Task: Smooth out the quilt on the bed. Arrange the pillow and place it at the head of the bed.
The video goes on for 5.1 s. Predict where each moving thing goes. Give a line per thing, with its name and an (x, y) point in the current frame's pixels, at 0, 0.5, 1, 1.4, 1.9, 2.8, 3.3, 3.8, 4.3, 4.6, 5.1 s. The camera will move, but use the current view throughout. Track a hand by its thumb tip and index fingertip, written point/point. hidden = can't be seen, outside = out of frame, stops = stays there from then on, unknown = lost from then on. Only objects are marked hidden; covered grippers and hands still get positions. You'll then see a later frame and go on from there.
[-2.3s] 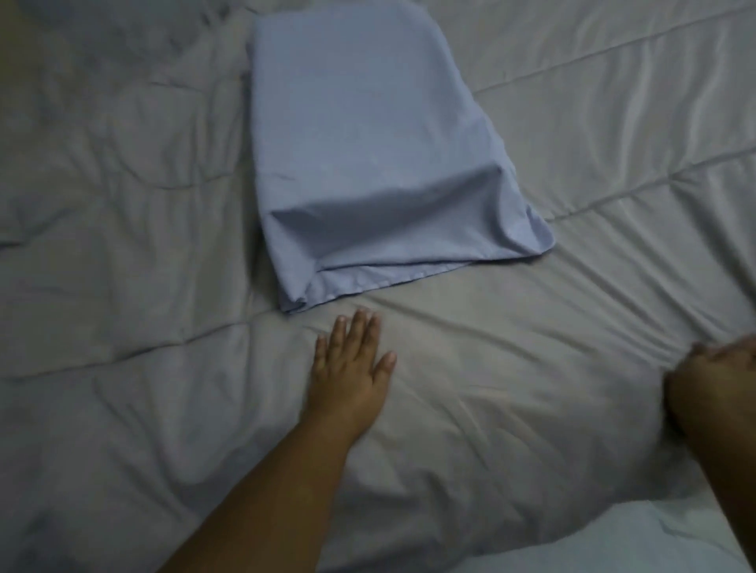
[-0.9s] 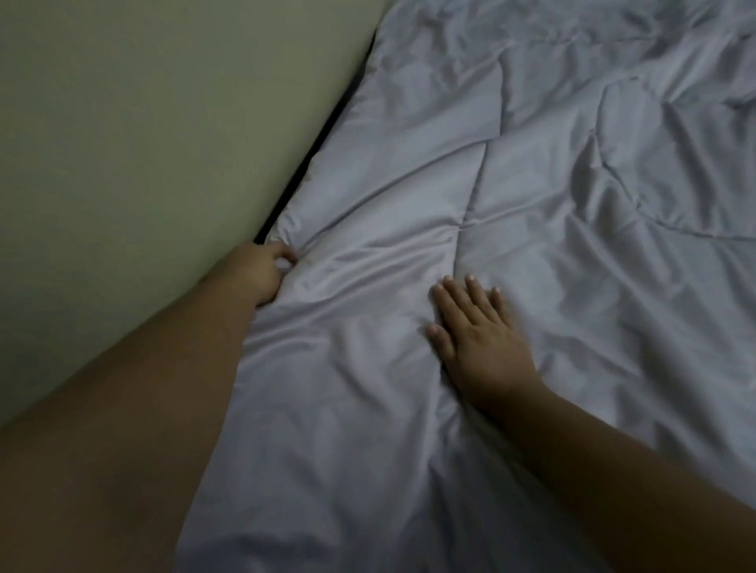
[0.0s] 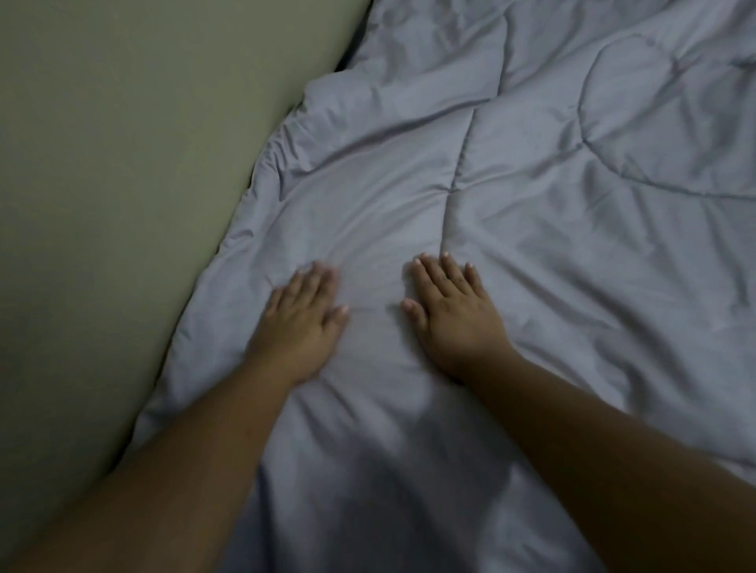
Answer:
gray quilt: (496, 236) (560, 247) (747, 282) outside stops
left hand: (338, 303)/(325, 264) (386, 392)/(352, 336) (531, 347)/(477, 318) outside outside outside unknown
right hand: (406, 297)/(417, 255) (536, 315)/(552, 274) outside outside outside outside unknown

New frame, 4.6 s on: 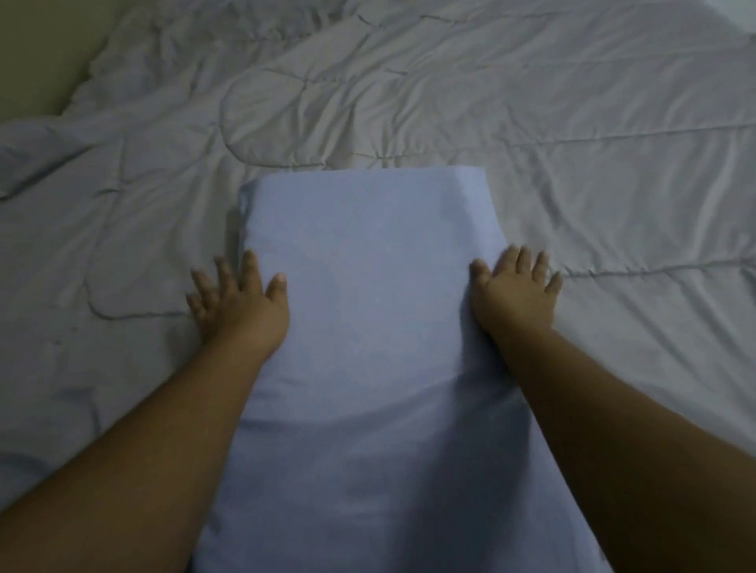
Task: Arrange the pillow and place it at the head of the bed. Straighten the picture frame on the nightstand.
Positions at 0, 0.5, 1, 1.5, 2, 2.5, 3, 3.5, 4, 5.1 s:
lavender pillow: (378, 348) (374, 333) (378, 363) (381, 363) (398, 359) (257, 265) outside outside outside outside
left hand: (277, 276)/(245, 250) (339, 285)/(307, 249) (329, 398)/(295, 349) (347, 366)/(321, 315) (266, 363)/(255, 397) (25, 193)/(42, 230) outside outside outside unknown
right hand: (483, 263)/(513, 242) (405, 260)/(428, 228) (416, 367)/(443, 327) (424, 340)/(455, 298) (490, 324)/(498, 349) (302, 207)/(328, 242) (12, 157)/(55, 185) (20, 211)/(62, 222) outside outside

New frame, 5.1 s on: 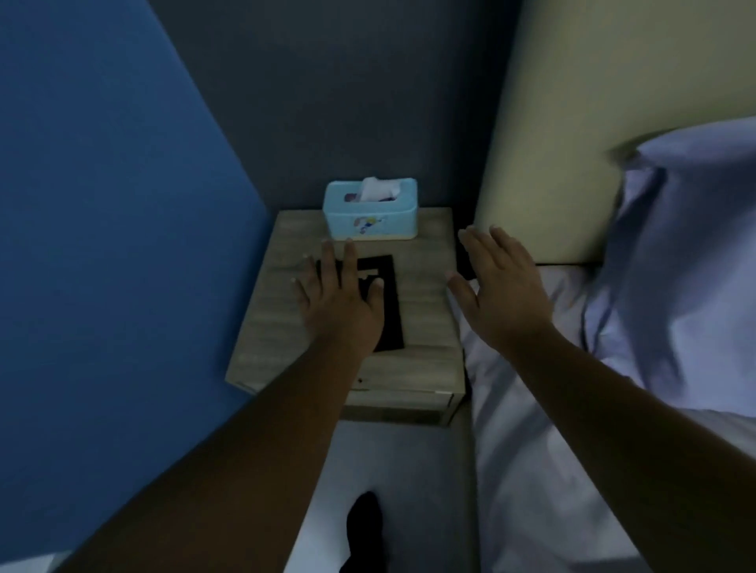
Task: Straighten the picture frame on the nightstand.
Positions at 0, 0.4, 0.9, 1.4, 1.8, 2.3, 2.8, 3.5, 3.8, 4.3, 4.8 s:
black picture frame: (369, 302) (369, 302) (369, 302) (369, 302) (369, 302) (361, 305) (359, 306) (341, 293) (315, 276) (300, 250) (306, 263)
left hand: (376, 279)/(346, 239) (311, 276)/(280, 253) (300, 269)/(274, 256) (314, 277)/(288, 267) (328, 301)/(302, 293) (342, 318)/(319, 308) (341, 318)/(318, 312) (276, 292)/(286, 298) (264, 280)/(271, 278) (338, 292)/(314, 257) (325, 293)/(310, 266)
right hand: (450, 269)/(467, 233) (359, 263)/(371, 236) (338, 251)/(342, 235) (332, 267)/(337, 253) (339, 300)/(325, 284) (402, 331)/(369, 322) (395, 337)/(371, 325) (379, 309)/(363, 298) (362, 272)/(347, 266) (321, 266)/(324, 265) (318, 265)/(310, 250)

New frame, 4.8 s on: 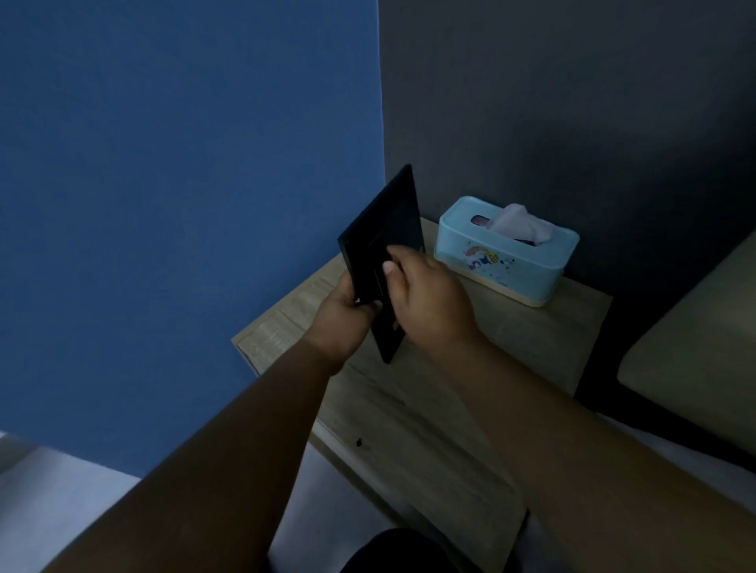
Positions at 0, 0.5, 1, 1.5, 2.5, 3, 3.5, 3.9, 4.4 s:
black picture frame: (383, 260) (381, 264) (388, 262) (398, 267) (437, 270) (448, 283) (440, 294) (436, 297) (434, 298)
left hand: (380, 304)/(381, 263) (365, 304)/(365, 262) (367, 303)/(360, 261) (378, 309)/(369, 258) (404, 325)/(435, 258) (407, 298)/(383, 228) (397, 279)/(391, 257) (374, 250)/(396, 257) (373, 252)/(376, 256)
right hand: (388, 261)/(391, 241) (412, 301)/(419, 260) (425, 293)/(419, 257) (431, 301)/(427, 247) (431, 317)/(431, 265) (475, 310)/(475, 298) (488, 304)/(486, 294) (540, 257)/(477, 249) (534, 259)/(484, 259)

